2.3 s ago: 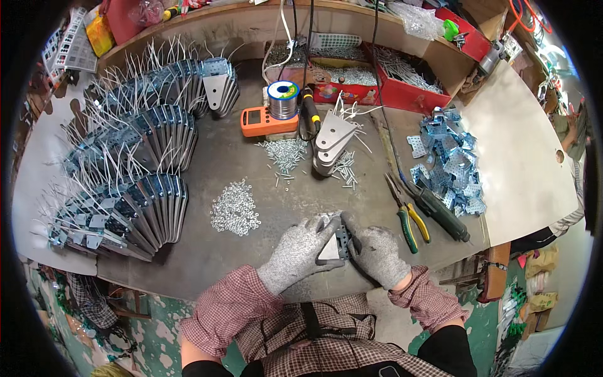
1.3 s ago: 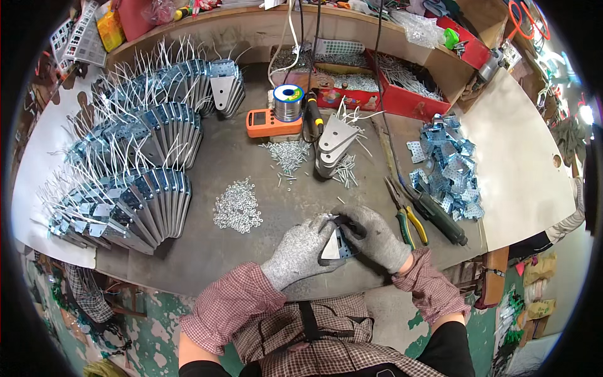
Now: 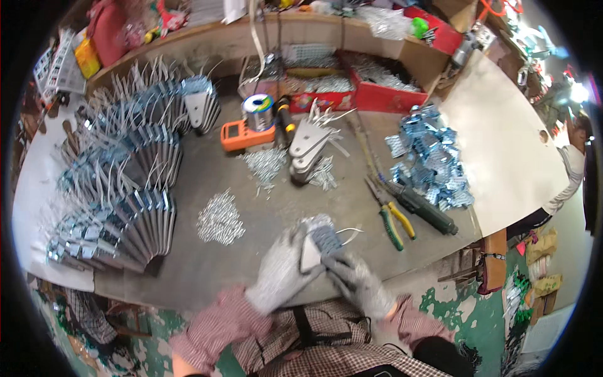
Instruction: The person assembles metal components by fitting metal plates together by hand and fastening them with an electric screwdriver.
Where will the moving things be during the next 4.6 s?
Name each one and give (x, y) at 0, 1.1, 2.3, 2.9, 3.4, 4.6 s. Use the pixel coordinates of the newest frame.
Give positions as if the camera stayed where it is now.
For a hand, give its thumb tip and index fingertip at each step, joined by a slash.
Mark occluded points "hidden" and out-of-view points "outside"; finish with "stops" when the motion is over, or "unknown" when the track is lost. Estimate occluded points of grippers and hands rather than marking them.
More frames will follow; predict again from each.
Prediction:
gray triangular plate with white wires: (311, 254) (365, 256) (303, 292) (305, 288) (306, 288) (316, 266)
blue perforated metal bracket: (326, 239) (364, 236) (286, 267) (289, 265) (290, 265) (310, 247)
blue perforated metal bracket: (396, 145) (394, 153) (266, 266) (270, 263) (270, 263) (293, 250)
left hand: (321, 271)/(308, 229) (390, 160)/(388, 149) (276, 269)/(278, 244) (281, 272)/(290, 244) (281, 272)/(292, 245) (298, 275)/(297, 250)
right hand: (333, 284)/(330, 261) (356, 258)/(368, 240) (312, 295)/(294, 263) (312, 290)/(296, 263) (314, 291)/(301, 257) (310, 282)/(313, 246)

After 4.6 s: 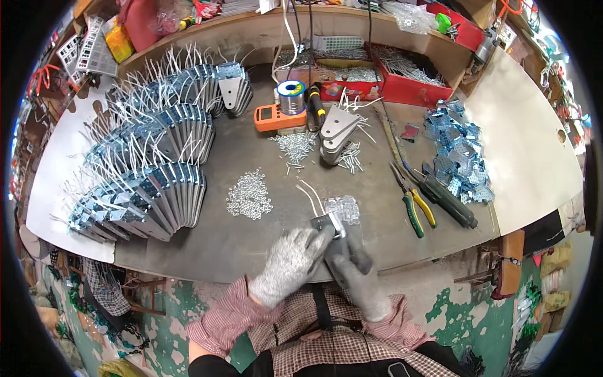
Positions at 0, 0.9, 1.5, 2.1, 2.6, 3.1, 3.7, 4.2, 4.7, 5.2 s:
gray triangular plate with white wires: (341, 243) (324, 250) (321, 255) (324, 254) (326, 259) (327, 255) (328, 256) (327, 255) (324, 258) (322, 258)
dark green electric screwdriver: (448, 201) (447, 204) (400, 213) (400, 212) (398, 213) (395, 212) (396, 213) (397, 214) (395, 214) (392, 212)
blue perforated metal bracket: (336, 224) (323, 228) (319, 234) (322, 232) (322, 233) (323, 229) (325, 230) (323, 231) (320, 231) (316, 231)
blue perforated metal bracket: (321, 224) (311, 228) (309, 229) (311, 228) (310, 228) (312, 225) (313, 226) (315, 228) (312, 231) (309, 232)
left hand: (323, 252)/(324, 226) (339, 274)/(313, 239) (332, 281)/(312, 244) (332, 279)/(313, 239) (262, 211)/(260, 202) (318, 257)/(310, 249) (318, 265)/(318, 248) (322, 257)/(326, 242) (314, 262)/(309, 241) (309, 263)/(307, 246)
right hand: (334, 258)/(340, 225) (459, 213)/(443, 193) (419, 205)/(409, 194) (419, 204)/(409, 192) (417, 203)/(407, 189) (417, 202)/(406, 188) (417, 204)/(407, 198) (419, 204)/(409, 201) (406, 201)/(397, 194) (401, 199)/(391, 195)

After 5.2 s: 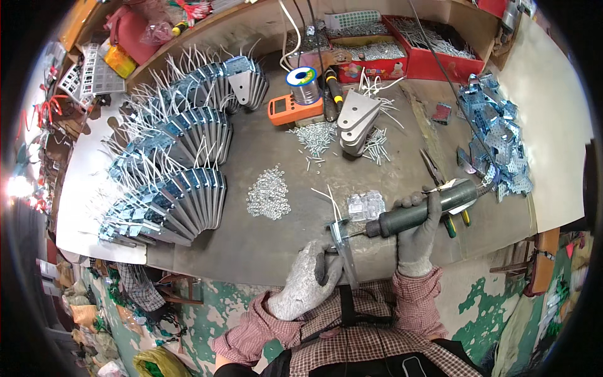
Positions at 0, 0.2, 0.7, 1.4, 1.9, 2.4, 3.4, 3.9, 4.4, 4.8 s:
gray triangular plate with white wires: (346, 258) (372, 271) (336, 230) (338, 232) (336, 232) (335, 233) (332, 241) (323, 256) (246, 84) (239, 84)
dark green electric screwdriver: (422, 210) (426, 210) (418, 209) (417, 210) (415, 210) (416, 212) (410, 213) (477, 191) (464, 180) (487, 200)
blue perforated metal bracket: (340, 229) (367, 265) (353, 258) (352, 258) (351, 258) (350, 259) (343, 267) (344, 255) (237, 71) (232, 66)
blue perforated metal bracket: (333, 231) (353, 267) (343, 265) (343, 267) (342, 267) (342, 268) hidden hidden hidden hidden
left hand: (333, 263)/(331, 245) (341, 267)/(350, 254) (289, 224)/(290, 213) (341, 259)/(329, 246) (336, 255)/(331, 242) (350, 265)/(338, 236) (328, 251)/(333, 243) (317, 255)/(330, 229) (251, 87)/(227, 81) (354, 93)/(340, 76)
right hand: (434, 194)/(423, 188) (452, 196)/(439, 183) (437, 190)/(424, 179) (435, 189)/(423, 184) (436, 190)/(422, 182) (436, 191)/(421, 182) (431, 197)/(414, 193) (480, 211)/(487, 181) (464, 153)/(471, 147) (446, 167)/(448, 156)

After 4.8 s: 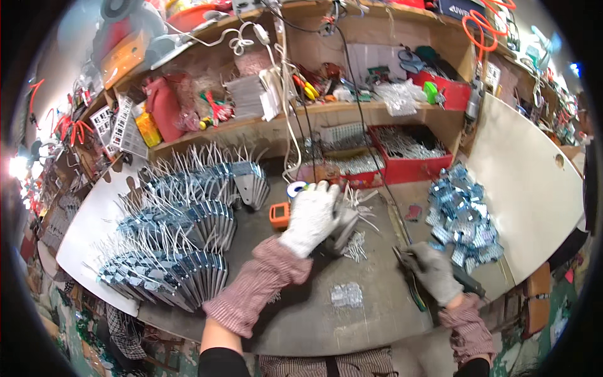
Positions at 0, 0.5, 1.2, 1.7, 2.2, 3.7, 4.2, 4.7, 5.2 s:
gray triangular plate with white wires: (343, 215) (350, 297) (336, 305) (337, 309) (342, 308) (344, 308) (340, 305) (389, 321) (390, 320)
blue perforated metal bracket: hidden (411, 232) (351, 299) (350, 303) (356, 302) (359, 297) (355, 295) (388, 303) (390, 303)
left hand: (336, 205)/(325, 191) (351, 305)/(352, 271) (347, 323)/(337, 285) (350, 325)/(342, 288) (352, 323)/(344, 285) (354, 319)/(349, 284) (346, 319)/(344, 284) (418, 254)/(418, 248) (382, 256)/(381, 242)
right hand: (413, 258)/(414, 249) (420, 249)/(419, 242) (360, 313)/(359, 278) (371, 306)/(366, 291) (366, 257)/(364, 248) (360, 316)/(355, 309) (352, 322)/(347, 310) (380, 321)/(391, 302) (381, 319)/(398, 301)

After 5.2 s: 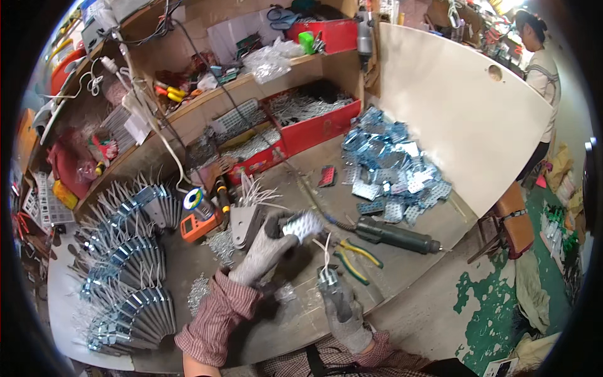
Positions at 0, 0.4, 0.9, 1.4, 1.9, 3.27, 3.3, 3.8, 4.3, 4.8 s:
gray triangular plate with white wires: (335, 298) (310, 308) (290, 310) (289, 313) (288, 311) (270, 327) (272, 324) (276, 325) (280, 331) (279, 333)
dark green electric screwdriver: (397, 237) (397, 237) (397, 237) (397, 237) (397, 237) (389, 230) (396, 223) (363, 252) (331, 276) (334, 274)
blue perforated metal bracket: (328, 280) (297, 288) (283, 285) (280, 288) (277, 286) (262, 311) (265, 307) (267, 308) stops
blue perforated metal bracket: (303, 226) (273, 309) (286, 362) (313, 349) (251, 335) (252, 314) (255, 310) stops
left hand: (299, 234)/(294, 218) (256, 306)/(262, 308) (246, 342)/(250, 334) (308, 358)/(311, 347) (253, 334)/(243, 322) (281, 344)/(259, 320) (282, 343)/(260, 320) (292, 345)/(263, 319) (291, 352)/(264, 322) (219, 306)/(214, 297)
right hand: (324, 299)/(336, 275) (311, 300)/(306, 281) (288, 306)/(288, 285) (290, 310)/(290, 288) (285, 309)/(288, 283) (352, 275)/(355, 258) (374, 254)/(379, 234) (363, 245)/(345, 236) (337, 259)/(324, 254) (341, 258)/(322, 246)

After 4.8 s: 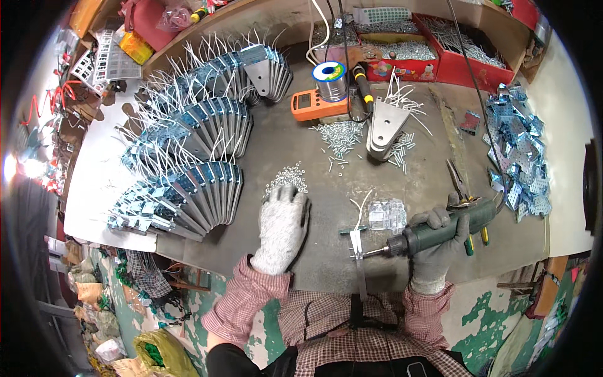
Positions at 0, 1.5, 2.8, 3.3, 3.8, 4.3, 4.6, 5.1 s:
gray triangular plate with white wires: (360, 268) (360, 268) (355, 270) (354, 234) (352, 235) (351, 237) (351, 239) (357, 236)
dark green electric screwdriver: (443, 229) (438, 228) (436, 225) (435, 222) (434, 222) (430, 222) (429, 223) (438, 222)
blue perforated metal bracket: (359, 238) (361, 239) (350, 241) (368, 263) (366, 264) (365, 266) (364, 267) (370, 264)
blue perforated metal bracket: (346, 234) (347, 237) (342, 241) (357, 271) (356, 272) (355, 274) (354, 275) (359, 271)
left hand: (303, 210)/(302, 198) (348, 272)/(355, 255) (343, 274)/(340, 255) (318, 227)/(320, 213) (317, 211)/(312, 203) (347, 259)/(343, 254) (348, 260)/(346, 254) (347, 252)/(352, 245)
right hand: (465, 217)/(453, 194) (463, 215)/(452, 210) (448, 207)/(437, 200) (457, 206)/(442, 193) (454, 201)/(440, 191) (453, 204)/(440, 198) (454, 205)/(441, 201) (460, 205)/(445, 204)

